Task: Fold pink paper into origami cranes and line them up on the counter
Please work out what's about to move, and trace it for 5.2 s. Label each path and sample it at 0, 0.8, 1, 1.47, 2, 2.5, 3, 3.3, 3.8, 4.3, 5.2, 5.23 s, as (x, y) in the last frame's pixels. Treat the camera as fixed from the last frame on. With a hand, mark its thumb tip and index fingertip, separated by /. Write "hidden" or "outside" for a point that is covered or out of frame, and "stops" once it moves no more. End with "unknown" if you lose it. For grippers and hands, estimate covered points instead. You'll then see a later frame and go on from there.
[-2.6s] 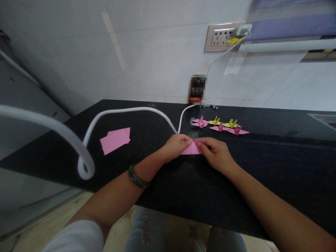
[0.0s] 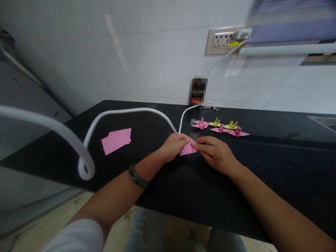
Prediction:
left hand: (191, 141)/(192, 144) (194, 142)/(192, 145) (194, 142)/(192, 145) (194, 143)/(192, 145) (190, 133)/(192, 143) (192, 136)/(191, 147) (194, 140)/(191, 149) stops
right hand: (200, 151)/(191, 145) (199, 154)/(191, 150) (199, 151)/(193, 148) (197, 149)/(199, 155) (198, 148)/(201, 155) (197, 148)/(199, 154) (197, 150)/(201, 157) (199, 148)/(200, 154) stops

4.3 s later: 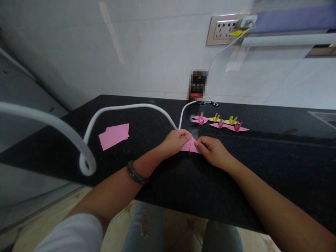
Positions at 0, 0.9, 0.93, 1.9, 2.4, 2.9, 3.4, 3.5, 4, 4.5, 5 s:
folded pink origami paper: (191, 146) (191, 143) (191, 143) (189, 137) (194, 140) (197, 133) (195, 136) (194, 136) (194, 137) stops
left hand: (192, 135)/(191, 140) (191, 136)/(191, 139) (191, 135)/(190, 138) (186, 130)/(186, 133) (192, 135)/(190, 138) (194, 137)/(191, 141) (190, 131)/(191, 140) stops
right hand: (197, 143)/(200, 150) (199, 142)/(199, 148) (199, 142)/(200, 148) (199, 142)/(201, 148) (206, 134)/(206, 145) (203, 136)/(202, 140) (200, 139)/(199, 142) (200, 139)/(198, 143) (200, 141)/(198, 147) (199, 141)/(196, 145) (199, 143)/(196, 144)

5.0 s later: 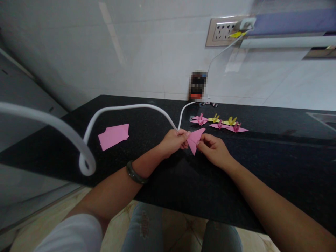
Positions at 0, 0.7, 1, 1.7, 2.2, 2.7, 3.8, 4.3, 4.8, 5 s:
folded pink origami paper: (195, 139) (197, 140) (202, 145) (200, 145) (198, 146) (202, 144) (199, 143) (197, 136) (197, 133) (198, 137)
left hand: (191, 134)/(190, 140) (192, 135)/(190, 142) (194, 138)/(192, 145) (193, 135)/(191, 145) (194, 138)/(192, 147) (195, 137)/(193, 147) (195, 136)/(193, 146) (193, 134)/(192, 142) stops
right hand: (198, 143)/(196, 144) (201, 143)/(198, 145) (201, 147)/(196, 146) (201, 148)/(195, 147) (201, 148)/(195, 147) (203, 148)/(197, 147) (201, 145)/(198, 139) (207, 133)/(200, 137) (201, 137)/(199, 141) (197, 144)/(195, 141)

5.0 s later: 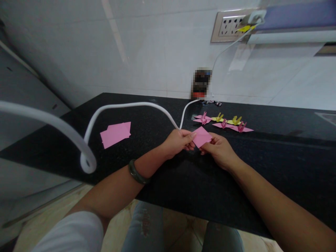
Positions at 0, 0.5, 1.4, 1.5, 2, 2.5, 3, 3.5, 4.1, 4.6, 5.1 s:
left hand: (197, 134)/(196, 142) (198, 139)/(197, 145) (198, 137)/(195, 142) (199, 140)/(196, 144) (200, 146)/(191, 149) (198, 137)/(197, 140) (197, 137)/(194, 140) (199, 142)/(195, 141) (201, 144)/(197, 143) (202, 147)/(196, 152) (200, 144)/(198, 150)
right hand: (200, 144)/(198, 140) (212, 131)/(205, 137) (208, 132)/(206, 136) (209, 133)/(206, 137) (206, 136)/(203, 137) (207, 135)/(203, 136) (202, 139)/(202, 129) (204, 138)/(203, 133) (204, 138)/(206, 139) (206, 136)/(210, 140) (207, 135)/(209, 139)

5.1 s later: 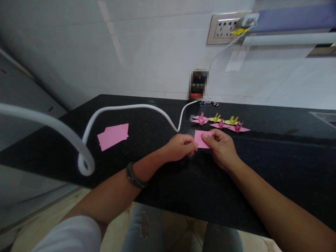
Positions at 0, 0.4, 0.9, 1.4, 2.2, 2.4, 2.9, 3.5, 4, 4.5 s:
folded pink origami paper: (203, 139) (201, 135) (200, 134) (201, 135) (201, 135) (201, 135) (201, 135) (199, 133) (199, 133) (203, 142)
right hand: (204, 136)/(207, 139) (198, 142)/(197, 141) (198, 142)/(197, 141) (198, 145)/(196, 142) (199, 144)/(197, 143) (200, 144)/(198, 143) (199, 141)/(198, 144) (206, 135)/(207, 143) (201, 137)/(200, 134) (201, 139)/(204, 138)

